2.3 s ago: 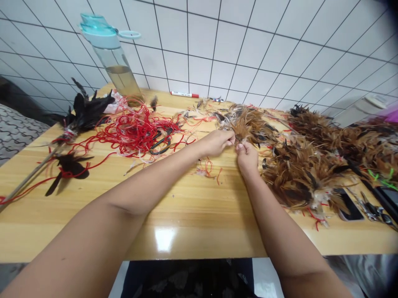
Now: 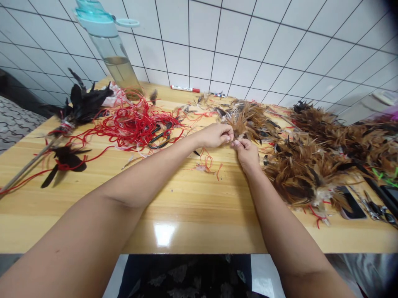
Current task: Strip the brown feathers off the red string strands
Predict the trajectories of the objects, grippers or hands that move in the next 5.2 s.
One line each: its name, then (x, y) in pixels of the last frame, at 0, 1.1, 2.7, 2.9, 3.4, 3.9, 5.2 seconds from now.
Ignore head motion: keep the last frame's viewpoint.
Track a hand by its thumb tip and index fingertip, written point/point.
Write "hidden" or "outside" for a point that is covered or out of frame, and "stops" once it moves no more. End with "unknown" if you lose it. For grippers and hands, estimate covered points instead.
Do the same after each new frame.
small bunch of brown feathers: (239, 131) (244, 128) (241, 126) (240, 125) (247, 125) (251, 125) (251, 125)
left hand: (227, 139)/(231, 141) (234, 133)/(238, 132) (238, 138)/(238, 137) (239, 138)/(240, 137) (224, 122)/(227, 121) (225, 126)/(221, 127) (230, 119)/(231, 121)
right hand: (235, 142)/(231, 145) (235, 142)/(234, 145) (235, 139)/(230, 140) (235, 140)/(233, 143) (245, 134)/(244, 141) (248, 133)/(246, 138) (247, 130)/(243, 138)

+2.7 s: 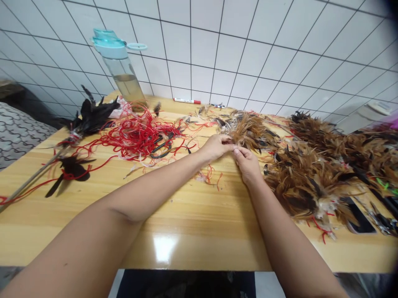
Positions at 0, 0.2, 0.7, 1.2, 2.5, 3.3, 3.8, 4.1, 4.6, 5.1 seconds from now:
small bunch of brown feathers: (239, 137) (239, 136) (246, 136) (249, 135) (250, 135) (248, 135) (246, 135) (244, 137) (239, 139) (239, 139)
left hand: (237, 148)/(237, 146) (238, 148)/(238, 147) (223, 133)/(226, 131) (224, 136)/(221, 137) (229, 130)/(230, 131) (219, 142)/(221, 142) (230, 140)/(232, 143) (232, 144)/(232, 146) (217, 119)/(219, 120) (218, 119)/(217, 119)
right hand: (233, 149)/(229, 150) (234, 150)/(232, 153) (243, 144)/(243, 151) (246, 143)/(245, 148) stops

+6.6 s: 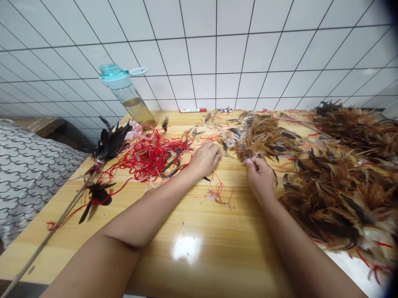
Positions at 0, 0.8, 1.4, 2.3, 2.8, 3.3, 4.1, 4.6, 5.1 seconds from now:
small bunch of brown feathers: (250, 151) (243, 153) (246, 152) (242, 153) (241, 154) (255, 148) (254, 148) (251, 150) (257, 146)
left hand: (218, 154)/(220, 156) (236, 163)/(228, 164) (232, 164)/(233, 164) (232, 164)/(231, 167) (234, 165)/(234, 161) (216, 150)/(222, 148) (239, 157)/(241, 158) (243, 161)/(239, 162) (219, 143)/(224, 142)
right hand: (248, 160)/(244, 165) (239, 163)/(239, 170) (241, 162)/(240, 166) (240, 164)/(238, 169) (235, 168)/(235, 173) (254, 154)/(254, 159) (248, 157)/(247, 163) (239, 163)/(242, 169) (254, 154)/(252, 159)

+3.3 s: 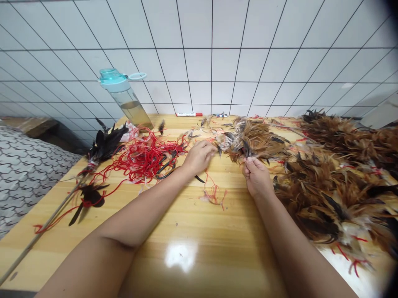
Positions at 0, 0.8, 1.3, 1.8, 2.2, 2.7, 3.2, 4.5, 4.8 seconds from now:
left hand: (211, 153)/(217, 151) (232, 159)/(233, 161) (235, 163)/(232, 164) (213, 146)/(218, 145) (218, 147)/(219, 149) (239, 159)/(234, 158) (234, 157)/(235, 157) (221, 153)/(225, 155) (224, 156)/(227, 156)
right hand: (245, 157)/(246, 162) (240, 159)/(240, 165) (232, 165)/(235, 171) (245, 157)/(244, 161) (242, 158)/(241, 162) (238, 161)/(238, 166) stops

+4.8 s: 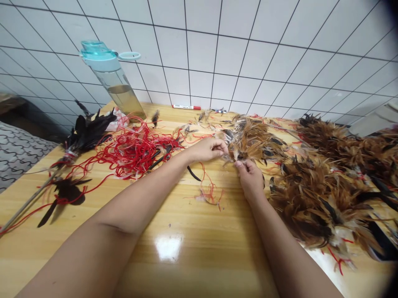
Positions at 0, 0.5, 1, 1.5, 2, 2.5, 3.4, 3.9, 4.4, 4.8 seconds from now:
small bunch of brown feathers: (240, 152) (240, 154) (242, 154) (240, 154) (244, 153) (244, 153) (243, 151) (244, 151) (245, 152) (249, 150)
left hand: (223, 155)/(227, 155) (225, 154)/(229, 156) (229, 155)/(235, 157) (226, 143)/(231, 140) (237, 160)/(234, 160) (238, 161)/(236, 160) (230, 150)/(228, 151) (237, 158)/(234, 158) (221, 144)/(223, 143) (217, 147)/(222, 145)
right hand: (237, 162)/(235, 167) (234, 163)/(236, 170) (232, 163)/(233, 170) (235, 163)/(237, 170) (236, 162)/(237, 168) (234, 163)/(235, 167) (239, 160)/(238, 165) (235, 161)/(237, 169) (239, 159)/(239, 164) (246, 156)/(243, 162)

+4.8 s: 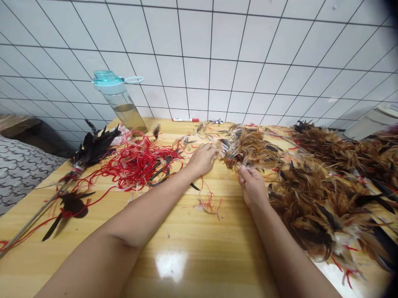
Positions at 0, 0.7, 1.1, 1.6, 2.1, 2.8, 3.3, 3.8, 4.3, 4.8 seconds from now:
small bunch of brown feathers: (244, 158) (242, 160) (239, 160) stops
left hand: (214, 156)/(219, 154) (211, 161)/(212, 162) (205, 160)/(210, 160) (225, 159)/(221, 158) (232, 170)/(228, 169) (207, 155)/(212, 154) (208, 152)/(209, 153) (205, 149)/(206, 150) (205, 159)/(203, 158) (232, 164)/(224, 164)
right hand: (241, 164)/(240, 170) (236, 167)/(236, 171) (234, 168)/(234, 172) (233, 169)/(233, 175) (229, 172)/(229, 174) (231, 170)/(233, 177) stops

